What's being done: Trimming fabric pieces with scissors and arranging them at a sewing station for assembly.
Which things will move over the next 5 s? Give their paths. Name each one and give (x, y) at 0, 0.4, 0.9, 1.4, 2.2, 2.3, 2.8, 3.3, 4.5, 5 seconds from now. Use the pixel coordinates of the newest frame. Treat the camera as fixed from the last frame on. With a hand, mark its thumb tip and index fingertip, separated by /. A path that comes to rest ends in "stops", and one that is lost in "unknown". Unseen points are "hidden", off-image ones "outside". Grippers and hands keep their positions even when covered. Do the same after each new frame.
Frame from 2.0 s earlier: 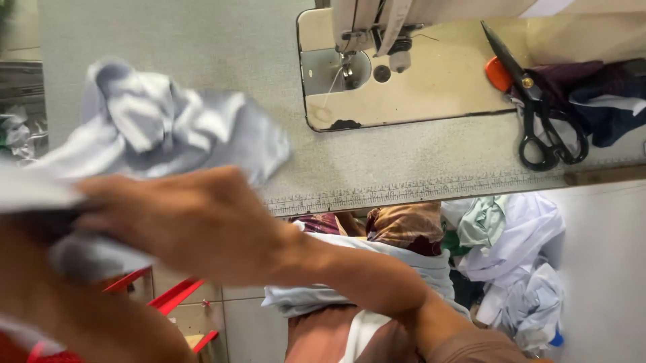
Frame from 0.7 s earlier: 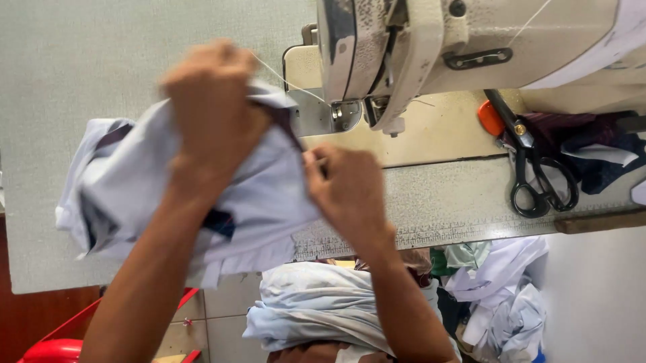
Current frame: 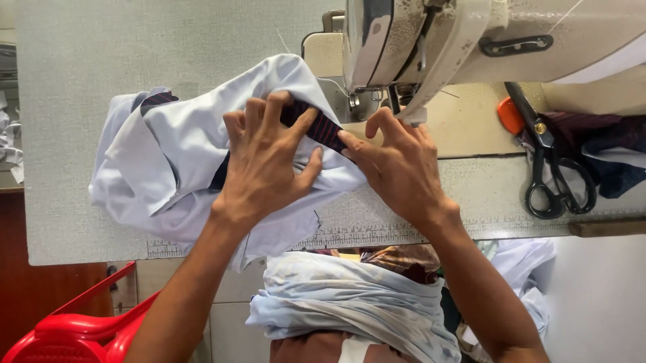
light blue shirt with dark patterned panels: (217, 161) (234, 122) (231, 105) (226, 107) (229, 109) (230, 109) (235, 123) stops
navy patterned fabric piece with pale lining: (616, 161) (616, 161) (616, 161) (616, 161) (616, 161) (616, 161) (616, 161) outside (437, 211) (416, 233)
left hand: (318, 151)/(313, 114) (341, 134)/(338, 92) (347, 138)/(339, 127) (341, 134)/(331, 93) (347, 140)/(334, 90) (347, 141)/(335, 92) (368, 216)/(369, 191) (392, 266)/(396, 267) (420, 282)/(410, 274) (391, 283)/(380, 284)
right hand: (353, 145)/(343, 140) (370, 135)/(365, 115) (367, 140)/(356, 120) (367, 144)/(360, 113) (371, 146)/(361, 118) (372, 146)/(359, 122) (426, 176)/(426, 159) outside (456, 279)/(458, 271) (416, 201)/(408, 195)

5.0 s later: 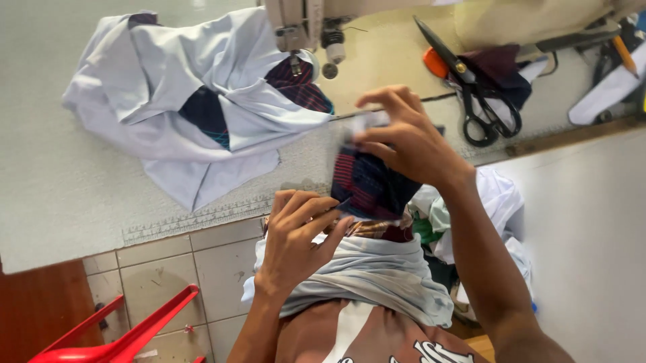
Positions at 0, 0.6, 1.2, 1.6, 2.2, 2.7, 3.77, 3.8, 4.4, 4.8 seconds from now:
light blue shirt with dark patterned panels: (192, 101) (192, 101) (192, 101) (192, 101) (192, 101) (180, 104) (182, 97) (181, 98) (179, 97) (175, 101)
navy patterned fabric piece with pale lining: (371, 176) (361, 210) (348, 194) (338, 197) (271, 139) (279, 141) (273, 131) stops
left hand: (350, 215)/(340, 218) (373, 210)/(346, 194) (362, 181)/(361, 178) (325, 180)/(325, 191) (259, 101)/(257, 95) (298, 89)/(281, 87) (299, 74)/(299, 74) (300, 75)/(300, 74) (298, 78)/(293, 69) (274, 74)/(276, 67)
right hand: (362, 143)/(354, 139) (377, 186)/(388, 198) (358, 201)/(367, 164) (348, 190)/(350, 185) (289, 102)/(285, 105) (309, 100)/(331, 115) (309, 97)/(304, 86) (309, 98)/(303, 85) (307, 103)/(304, 85) (307, 104)/(302, 86)

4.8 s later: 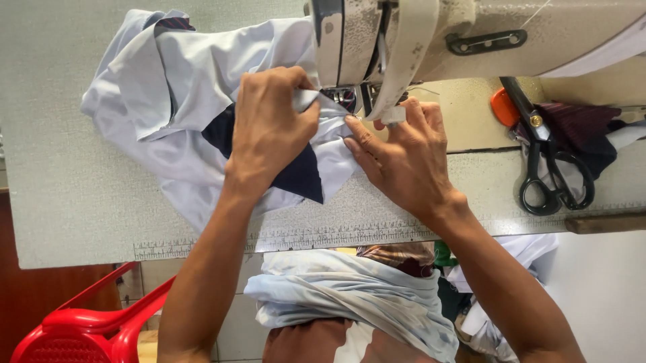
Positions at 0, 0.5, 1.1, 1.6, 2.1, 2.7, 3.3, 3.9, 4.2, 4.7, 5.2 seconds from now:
light blue shirt with dark patterned panels: (202, 116) (205, 114) (190, 117) (185, 119) (188, 132) (191, 95) (196, 78) (176, 82) (173, 76) (218, 104) (209, 124)
navy patterned fabric piece with pale lining: (303, 156) (299, 131) (304, 122) (305, 124) (304, 115) (299, 95) (300, 89) (297, 88) (297, 78) (274, 64) (276, 116)
left hand: (315, 101)/(318, 92) (330, 67)/(324, 66) (328, 59)/(314, 56) (325, 56)/(317, 48) (341, 140)/(346, 123) (332, 123)/(339, 106) (328, 117)/(333, 103) (326, 116)/(332, 100) (325, 115)/(334, 98) (225, 60)/(242, 52) (335, 192)/(344, 194)
right hand: (347, 142)/(344, 120) (347, 144)/(345, 121) (348, 140)/(345, 122) (348, 139)/(343, 120) (349, 140)/(344, 120) (348, 133)/(345, 107) (348, 135)/(349, 108) (345, 133)/(347, 106) (343, 134)/(347, 101) (336, 157)/(349, 139) (350, 187)/(348, 179)

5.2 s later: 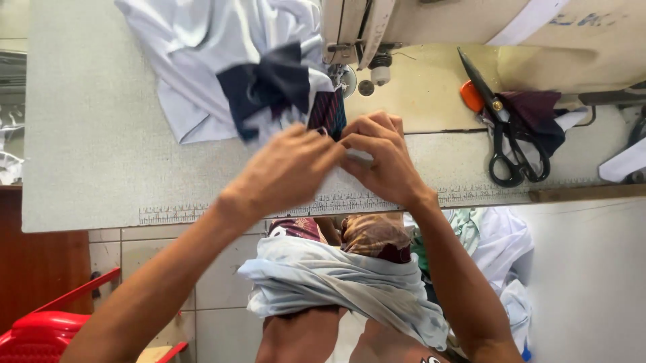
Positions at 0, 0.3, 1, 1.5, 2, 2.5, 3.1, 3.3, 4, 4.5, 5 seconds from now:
light blue shirt with dark patterned panels: (227, 61) (231, 71) (234, 70) (233, 66) (237, 66) (235, 67) (233, 62) (235, 64) (246, 87) stops
navy patterned fabric piece with pale lining: (275, 89) (291, 107) (297, 96) (302, 89) (306, 85) (303, 80) (300, 68) (291, 73) (316, 88) (306, 86) (322, 109)
left hand: (324, 159)/(331, 160) (304, 123)/(323, 95) (337, 122)/(343, 118) (335, 116)/(343, 114) (342, 125)/(337, 107) (340, 122)/(334, 105) (335, 106)/(335, 95) (328, 123)/(341, 108) (323, 113)/(319, 90) (309, 105)/(291, 105) (347, 142)/(360, 124)
right hand: (337, 161)/(335, 152) (327, 177)/(338, 163) (355, 162)/(341, 141) (355, 153)/(345, 126) (357, 153)/(345, 120) (353, 147)/(340, 117) (343, 136)/(338, 116) (338, 142)/(344, 134) (340, 197)/(360, 180) (359, 166)/(348, 149) (359, 167)/(351, 145)

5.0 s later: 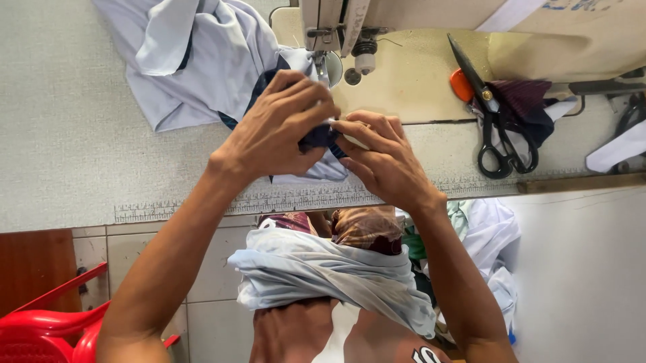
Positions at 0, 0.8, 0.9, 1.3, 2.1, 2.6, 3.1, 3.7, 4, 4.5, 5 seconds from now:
light blue shirt with dark patterned panels: (217, 76) (211, 72) (213, 73) (210, 68) (210, 50) (200, 61) (219, 91) (215, 94) (212, 93) (215, 92) (208, 92)
navy patterned fabric piece with pale lining: (298, 101) (295, 94) (296, 92) (291, 82) (270, 60) (256, 70) (310, 109) (298, 107) (299, 107) (304, 107) (297, 105)
left hand: (325, 135)/(338, 116) (328, 149)/(330, 121) (327, 150)/(327, 122) (320, 139)/(323, 113) (316, 121)/(327, 110) (296, 127)/(304, 128) (323, 126)/(319, 94) (320, 145)/(329, 148) (334, 141)/(343, 128) (313, 136)/(322, 126) (322, 160)/(327, 126)
right hand: (339, 161)/(331, 138) (339, 164)/(331, 136) (340, 164)/(332, 138) (334, 158)/(330, 133) (329, 141)/(321, 124) (332, 147)/(331, 145) (335, 149)/(334, 136) (328, 163)/(330, 148) (331, 163)/(330, 138) (331, 160)/(338, 147) (330, 163)/(327, 140)

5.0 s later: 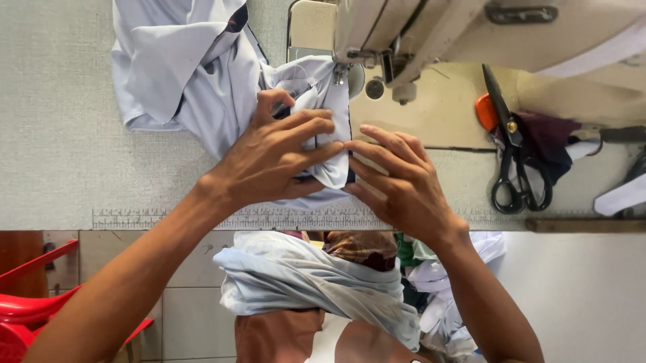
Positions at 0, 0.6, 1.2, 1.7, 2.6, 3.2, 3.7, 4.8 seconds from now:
light blue shirt with dark patterned panels: (217, 93) (209, 73) (224, 59) (220, 90) (230, 78) (236, 74) (236, 93) (245, 98)
navy patterned fabric piece with pale lining: (318, 121) (312, 95) (302, 83) (327, 128) (335, 111) (333, 116) (326, 121) (328, 122)
left hand: (335, 179)/(346, 146) (321, 155)/(343, 118) (329, 143)/(346, 142) (337, 206)/(345, 204) (320, 131)/(339, 117) (280, 122)/(302, 130) (268, 106)/(295, 106) (284, 140)/(302, 107)
right hand: (344, 184)/(343, 159) (338, 159)/(342, 136) (333, 166)/(338, 145) (335, 208)/(341, 195) (325, 180)/(322, 191) (323, 159)/(345, 124) (314, 190)/(325, 179) (326, 196)/(335, 188)

